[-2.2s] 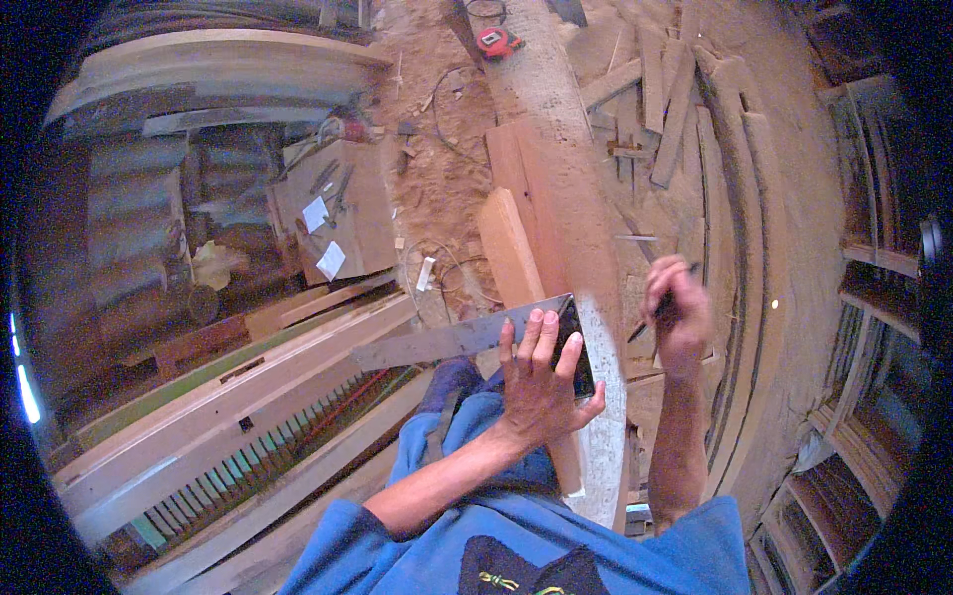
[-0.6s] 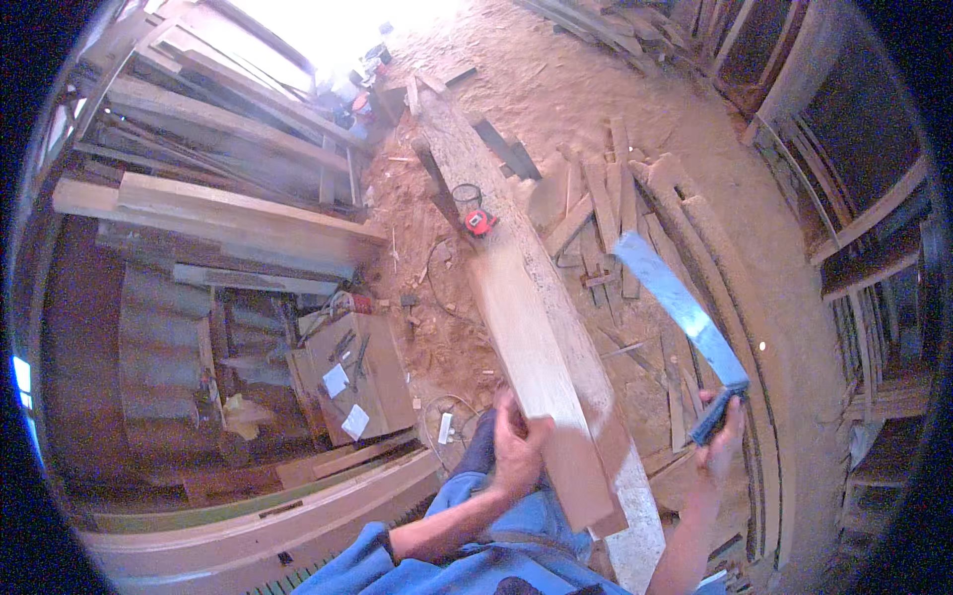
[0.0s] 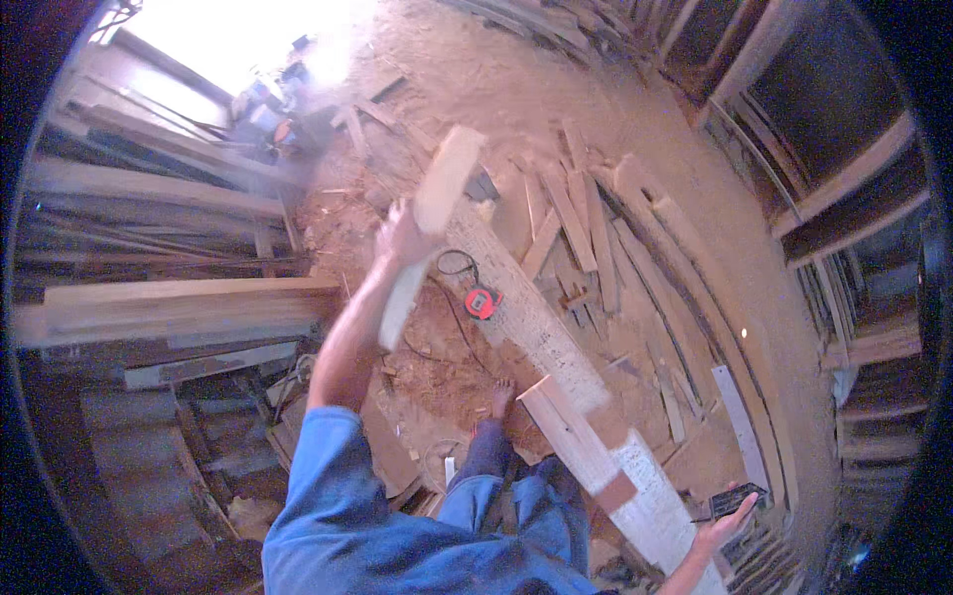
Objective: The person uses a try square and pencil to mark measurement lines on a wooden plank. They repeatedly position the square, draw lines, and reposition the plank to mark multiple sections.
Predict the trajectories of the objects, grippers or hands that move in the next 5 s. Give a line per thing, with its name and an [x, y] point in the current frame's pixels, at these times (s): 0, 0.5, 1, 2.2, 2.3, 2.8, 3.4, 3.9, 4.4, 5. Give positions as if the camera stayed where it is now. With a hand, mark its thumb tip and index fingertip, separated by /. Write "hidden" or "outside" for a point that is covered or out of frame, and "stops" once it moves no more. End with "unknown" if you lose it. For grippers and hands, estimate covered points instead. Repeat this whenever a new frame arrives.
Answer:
steel try square with black handle: [743, 439] [711, 497] [634, 497] [658, 504] [658, 506] [662, 509] [663, 509] [664, 513] stops
black pencil: [706, 519] hidden hidden hidden hidden hidden hidden hidden hidden [609, 583]
pale wooden plank: [423, 238] [409, 167] [439, 214] stops
left hand: [440, 238]/[406, 196] [387, 191]/[398, 169] [575, 496]/[630, 456] [603, 524]/[651, 524] stops
right hand: [754, 495]/[751, 487] [692, 569]/[690, 560] [587, 537]/[583, 537] [614, 512]/[611, 501] [614, 513]/[612, 503] [618, 517]/[617, 509] [620, 519]/[617, 508] [623, 526]/[623, 516] [623, 525]/[622, 516] [617, 590]/[614, 576]

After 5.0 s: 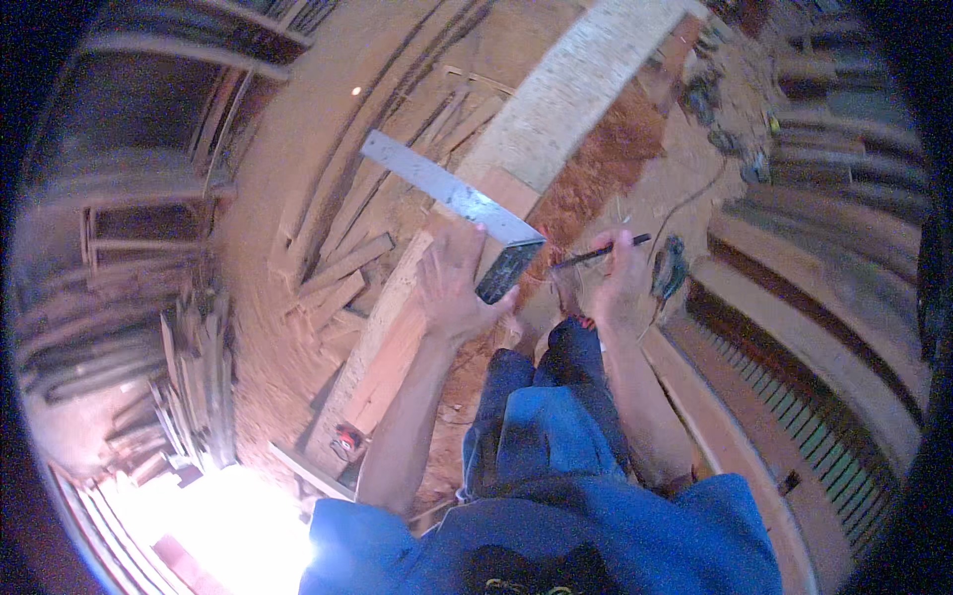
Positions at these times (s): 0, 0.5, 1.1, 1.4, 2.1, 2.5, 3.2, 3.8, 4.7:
steel try square with black handle: [465, 199] [462, 194] [468, 192] [484, 219] [414, 308] [394, 336] [387, 346] [394, 339] [394, 339]
black pencil: [600, 251] [565, 190] [592, 219] [615, 184] [378, 237] [383, 236] [378, 266] [376, 379] [332, 350]
left hand: [508, 291]/[481, 226] [518, 291]/[487, 223] [528, 286]/[497, 227] [537, 302]/[508, 273] [454, 333]/[460, 323] [431, 353]/[444, 337] [426, 363]/[436, 343] [427, 357]/[435, 344] [431, 356]/[444, 344]
right hand: [613, 231]/[589, 241] [535, 191]/[540, 187] [596, 202]/[600, 205] [612, 157]/[616, 170] [343, 231]/[372, 228] [344, 234]/[373, 225] [340, 269]/[365, 256] [361, 385]/[370, 372] [316, 359]/[322, 346]

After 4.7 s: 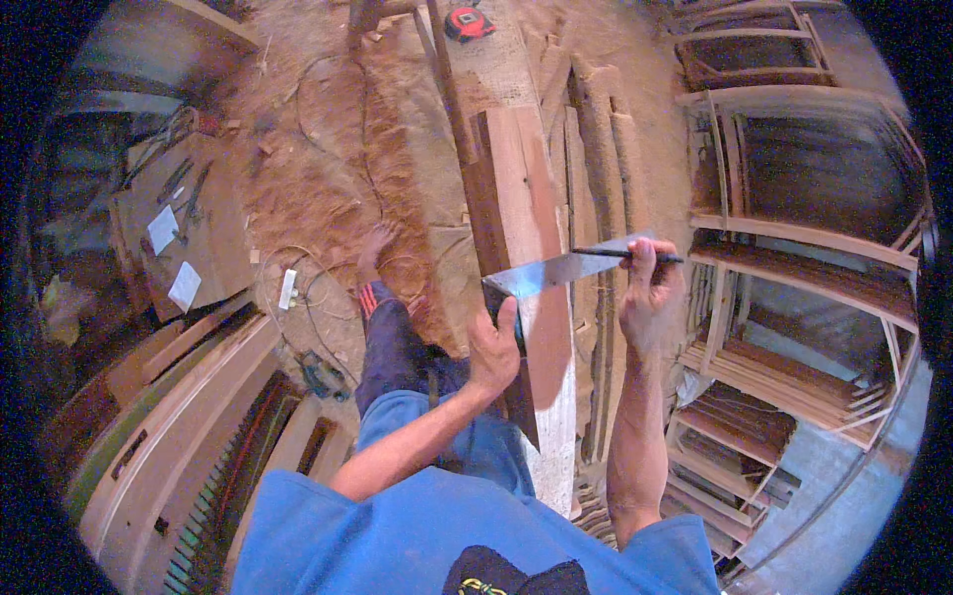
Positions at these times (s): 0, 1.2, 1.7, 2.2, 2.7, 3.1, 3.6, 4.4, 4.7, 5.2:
steel try square with black handle: [551, 271] [557, 291] [556, 290] [555, 291] [550, 295] [545, 294] [557, 286] [324, 258] [311, 274] [315, 276]
black pencil: [625, 254] [630, 307] [615, 304] [597, 297] [559, 281] [552, 279] [629, 328] [553, 329] [558, 331] [568, 334]
reddish wooden plank with knot: [535, 234] [535, 234] [535, 234] [535, 234] [535, 234] [535, 234] [535, 234] [523, 264] [567, 315] [566, 291]
left hand: [513, 301]/[493, 289] [517, 316]/[507, 314] [516, 317]/[507, 312] [516, 316]/[499, 304] [516, 315]/[504, 315] [516, 313]/[508, 316] [505, 313]/[496, 306] [285, 331]/[298, 327] [278, 341]/[287, 336] [280, 342]/[278, 331]
right hand: [641, 241]/[634, 244] [654, 295]/[643, 300] [644, 291]/[626, 296] [618, 285]/[607, 287] [573, 265]/[566, 272] [565, 260]/[563, 267] [634, 307]/[622, 315] [511, 372]/[563, 323] [588, 387]/[576, 341] [581, 386]/[562, 331]

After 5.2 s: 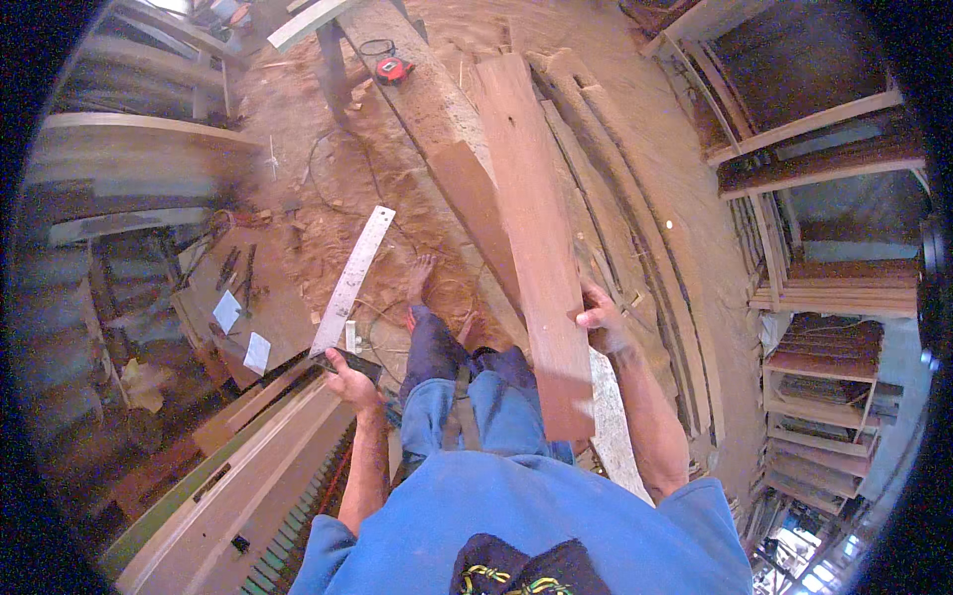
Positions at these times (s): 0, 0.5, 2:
steel try square with black handle: [345, 295] [349, 298] [330, 430]
black pencil: [556, 275] [564, 274] [572, 326]
reddish wooden plank with knot: [539, 238] [516, 248] [502, 239]
left hand: [325, 349]/[327, 347] [329, 350]/[332, 346] [335, 421]/[329, 427]
right hand: [577, 315]/[556, 278] [561, 295]/[539, 272] [560, 316]/[564, 315]

